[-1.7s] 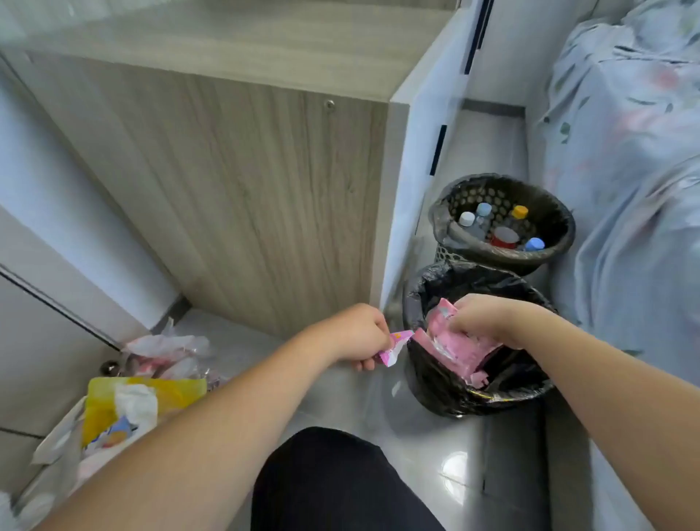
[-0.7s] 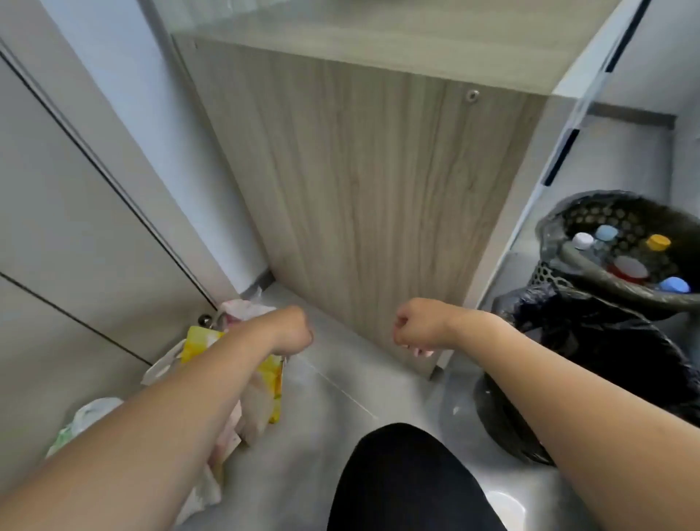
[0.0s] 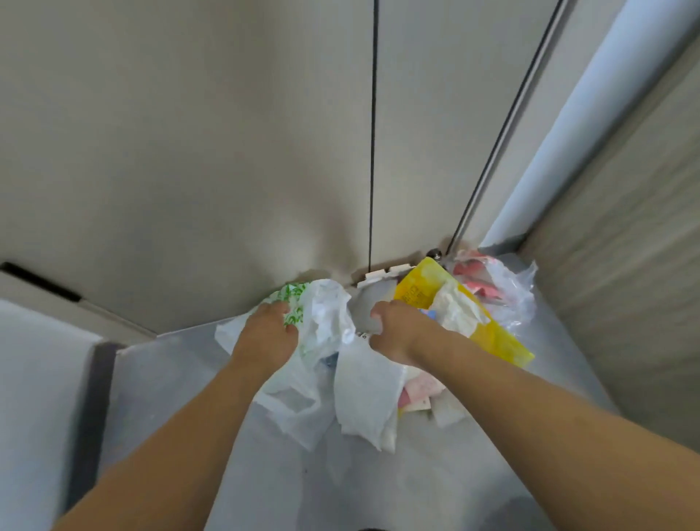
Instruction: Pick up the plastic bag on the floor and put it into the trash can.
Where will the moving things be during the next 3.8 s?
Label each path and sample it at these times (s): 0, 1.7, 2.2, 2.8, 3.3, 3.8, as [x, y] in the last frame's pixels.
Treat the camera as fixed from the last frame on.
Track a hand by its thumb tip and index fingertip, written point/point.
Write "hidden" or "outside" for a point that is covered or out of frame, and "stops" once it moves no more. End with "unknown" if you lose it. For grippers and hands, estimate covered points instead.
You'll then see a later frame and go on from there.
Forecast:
white plastic bag with green print: [306, 323] [546, 262] outside hidden outside hidden
frosted plastic wrapper: hidden [556, 282] outside outside hidden hidden
left hand: [289, 326]/[286, 313] [514, 298]/[494, 277] unknown
right hand: [373, 335]/[375, 314] [597, 290]/[587, 282] outside outside outside outside

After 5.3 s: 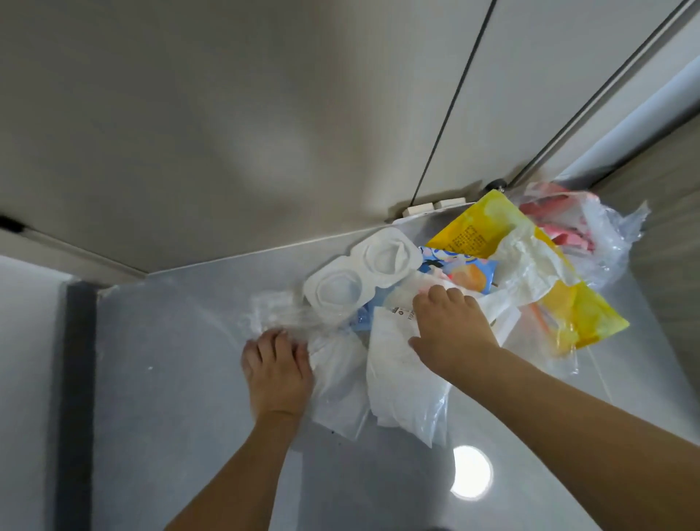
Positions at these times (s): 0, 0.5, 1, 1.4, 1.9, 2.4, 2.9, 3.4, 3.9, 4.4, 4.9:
shiny clear plastic bag: [279, 315] [276, 318] [305, 289] [373, 293] [568, 291] outside hidden outside outside outside hidden
white plastic pouch: [405, 378] [411, 373] [483, 355] [581, 369] outside outside hidden outside outside outside hidden
left hand: [295, 348]/[282, 347] [296, 349]/[287, 350] [309, 327]/[305, 340] [372, 331]/[370, 316] [611, 290]/[585, 284] unknown
right hand: [408, 332]/[416, 299] [423, 326]/[425, 303] [515, 315]/[504, 280] [644, 330]/[624, 293] outside unknown

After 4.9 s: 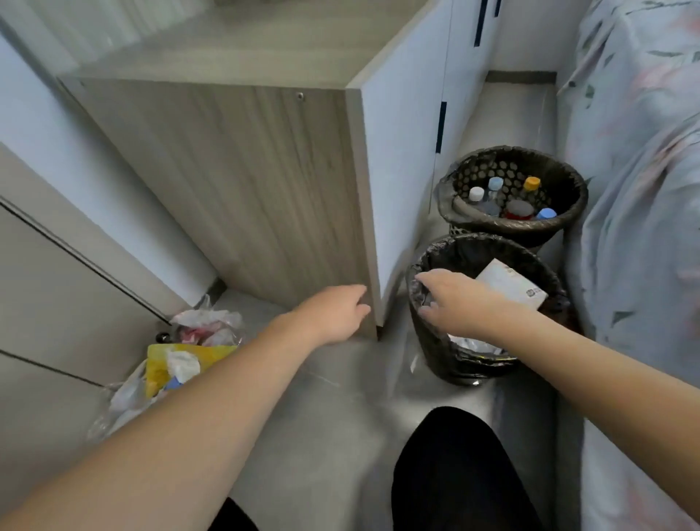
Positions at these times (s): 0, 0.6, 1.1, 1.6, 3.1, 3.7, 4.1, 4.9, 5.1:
small clear zip bag: outside outside outside outside outside outside outside [232, 332] [320, 320]
small clear zip bag: hidden hidden hidden hidden outside outside [69, 508] [288, 308] [379, 298]
left hand: [368, 301]/[362, 289] [120, 402]/[128, 392] outside outside outside outside outside [233, 334]/[232, 338] [310, 324]/[317, 327]
right hand: [423, 305]/[423, 285] [179, 353]/[184, 335] [133, 453]/[135, 438] [138, 463]/[125, 444] outside outside [57, 502]/[50, 509] [293, 301]/[298, 306] [391, 298]/[390, 302]

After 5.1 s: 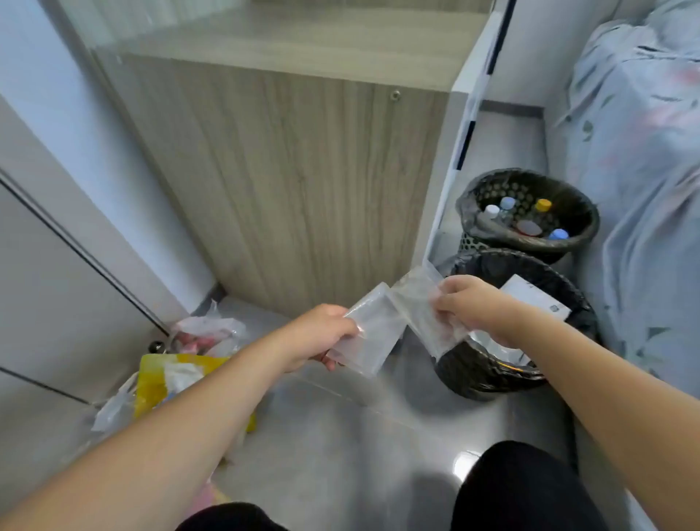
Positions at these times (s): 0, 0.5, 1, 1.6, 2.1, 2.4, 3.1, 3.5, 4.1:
small clear zip bag: [370, 330] [499, 296] hidden hidden hidden hidden hidden hidden hidden
small clear zip bag: [427, 309] [537, 306] hidden hidden hidden hidden hidden hidden hidden
white two-cup plastic tray: [82, 500] [82, 500] [82, 500] [82, 500] [82, 500] [82, 500] [99, 507] [72, 493] [114, 424]
white tissue-like wrapper: [139, 500] [139, 500] [139, 500] [139, 500] [139, 500] [139, 500] [126, 498] [162, 437] [216, 370]
left hand: [353, 334]/[360, 337] [496, 290]/[482, 294] [394, 309]/[394, 307] [126, 432]/[136, 431] outside outside outside outside [114, 408]/[96, 435]
right hand: [440, 309]/[439, 313] [543, 301]/[546, 308] [447, 311]/[445, 292] [189, 375]/[187, 357] [166, 450]/[157, 435] [164, 483]/[131, 474] [147, 472]/[149, 466] [161, 410]/[166, 410] [240, 348]/[225, 356]

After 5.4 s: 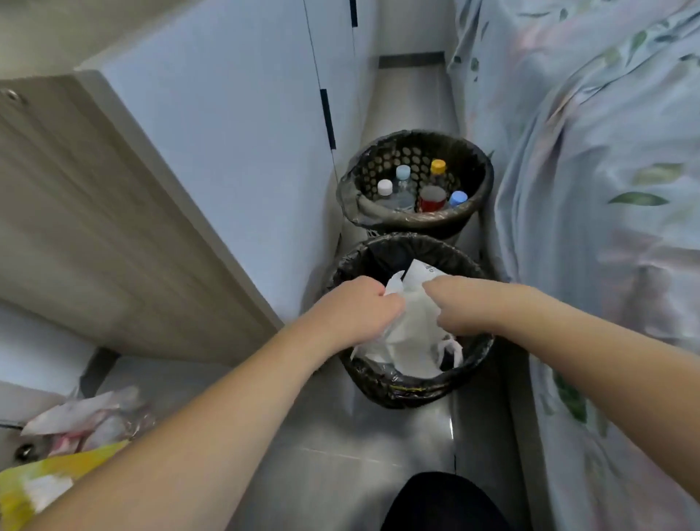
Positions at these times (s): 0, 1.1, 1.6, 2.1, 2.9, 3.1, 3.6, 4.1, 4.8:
white tissue-like wrapper: [419, 328] [400, 352] hidden hidden hidden hidden hidden hidden hidden
crinkled clear plastic film: outside outside outside outside outside outside [62, 513] [252, 359] [394, 301]
pink and white plastic bag: outside outside outside outside outside outside [142, 481] [346, 382] [389, 336]
left hand: [393, 299]/[373, 309] [355, 338]/[354, 335] [136, 433]/[143, 415] outside outside outside outside [186, 391]/[190, 397] [390, 312]/[379, 305]
right hand: [443, 315]/[434, 309] [406, 331]/[392, 295] [200, 432]/[200, 395] outside/[41, 524] outside outside [113, 443]/[120, 451] [331, 333]/[331, 349] [435, 278]/[440, 279]

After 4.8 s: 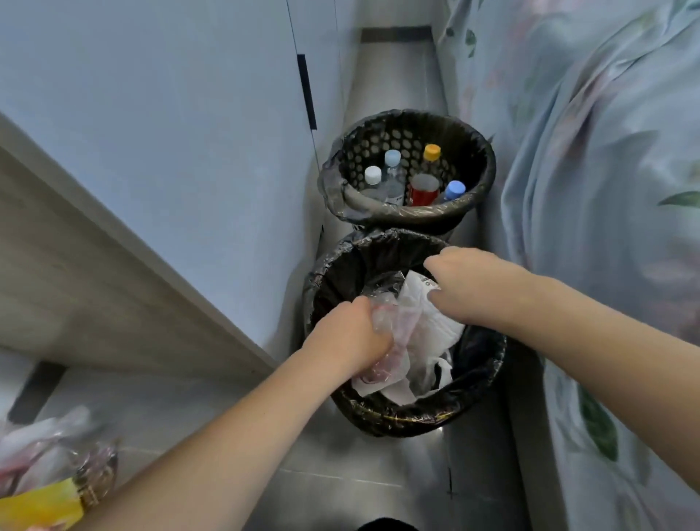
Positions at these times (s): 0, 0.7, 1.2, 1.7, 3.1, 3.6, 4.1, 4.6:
blue sachet: outside outside outside outside outside [246, 427] [363, 333] [410, 336]
small yellow pouch: outside outside outside outside outside [413, 425] [460, 490] [460, 490]
left hand: [383, 324]/[369, 314] [240, 433]/[250, 405] outside outside outside/[77, 525] [218, 419]/[236, 426] [341, 331]/[357, 332] [347, 308]/[355, 317]
right hand: [436, 285]/[442, 286] [325, 391]/[323, 358] outside outside [206, 436]/[210, 443] [477, 312]/[477, 323] [443, 298]/[441, 282] [427, 320]/[422, 294]

